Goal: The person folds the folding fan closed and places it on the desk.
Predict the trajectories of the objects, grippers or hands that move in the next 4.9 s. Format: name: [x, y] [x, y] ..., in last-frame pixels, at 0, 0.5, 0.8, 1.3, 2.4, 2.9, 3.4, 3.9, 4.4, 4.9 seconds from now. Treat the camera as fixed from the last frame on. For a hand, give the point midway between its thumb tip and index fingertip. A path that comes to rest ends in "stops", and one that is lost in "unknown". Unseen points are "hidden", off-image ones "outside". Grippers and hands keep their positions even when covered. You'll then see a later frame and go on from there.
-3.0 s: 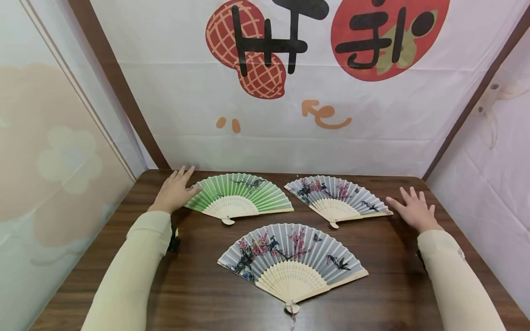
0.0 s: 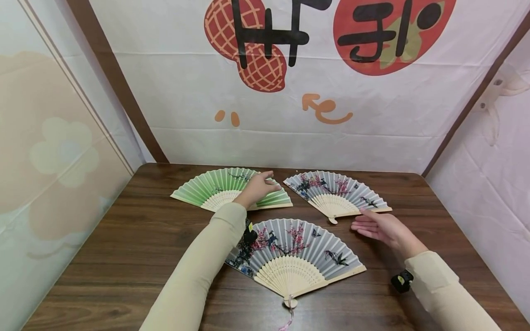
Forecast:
gray floral folding fan: [335, 193] [335, 193] [335, 193] [335, 193] [334, 192] [335, 193] [332, 188] [323, 188] [315, 190] [311, 190]
left hand: [266, 179] [270, 181] [271, 181] [273, 180] [275, 181] [274, 180] [268, 176] [257, 174] [249, 172] [244, 174]
right hand: [346, 214] [342, 214] [342, 215] [341, 214] [337, 212] [338, 212] [336, 211] [327, 212] [321, 213] [317, 215]

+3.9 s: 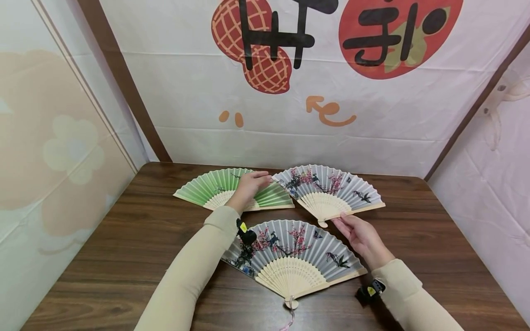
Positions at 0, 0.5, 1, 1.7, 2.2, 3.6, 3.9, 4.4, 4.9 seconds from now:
gray floral folding fan: [325, 190] [318, 191] [314, 192] [311, 193] [308, 191] [303, 192] stops
left hand: [260, 175] [253, 173] [247, 174] [247, 178] [250, 181] stops
right hand: [330, 214] [324, 215] [320, 216] [316, 217] [313, 215] [307, 216] stops

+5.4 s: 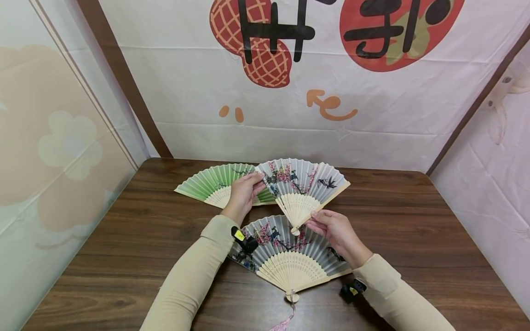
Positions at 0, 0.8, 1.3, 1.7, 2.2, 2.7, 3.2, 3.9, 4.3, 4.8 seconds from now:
right hand: [302, 214] [300, 215] [300, 216] [299, 217] [297, 218] [295, 218] stops

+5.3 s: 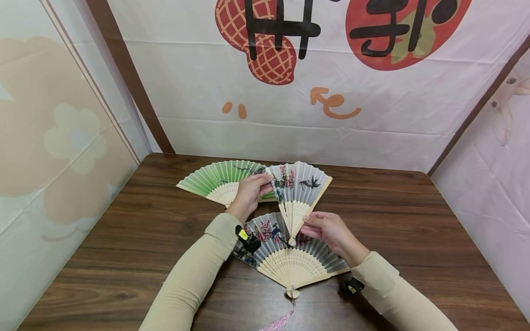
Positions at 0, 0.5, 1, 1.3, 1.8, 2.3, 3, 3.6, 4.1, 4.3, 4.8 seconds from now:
left hand: [261, 176] [263, 176] [263, 177] [264, 177] [265, 178] [265, 178] [267, 179] [268, 179] [271, 182] stops

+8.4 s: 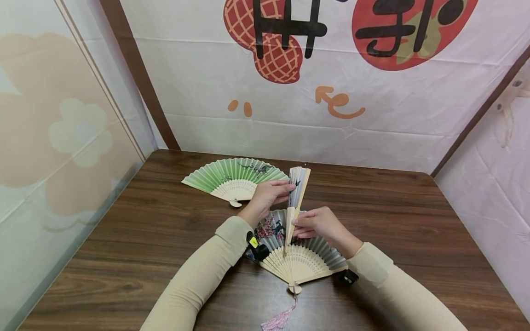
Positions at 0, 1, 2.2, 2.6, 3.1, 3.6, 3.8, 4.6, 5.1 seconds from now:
gray floral folding fan: [294, 204] [297, 203] [310, 188] [312, 186] [324, 182] [334, 185] [333, 188] stops
left hand: [283, 183] [287, 187] [292, 197] [294, 197] [308, 192] [320, 194] [320, 197] [318, 201] [317, 201]
right hand: [283, 222] [284, 219] [297, 202] [300, 199] [313, 199] [325, 198] [324, 200] stops

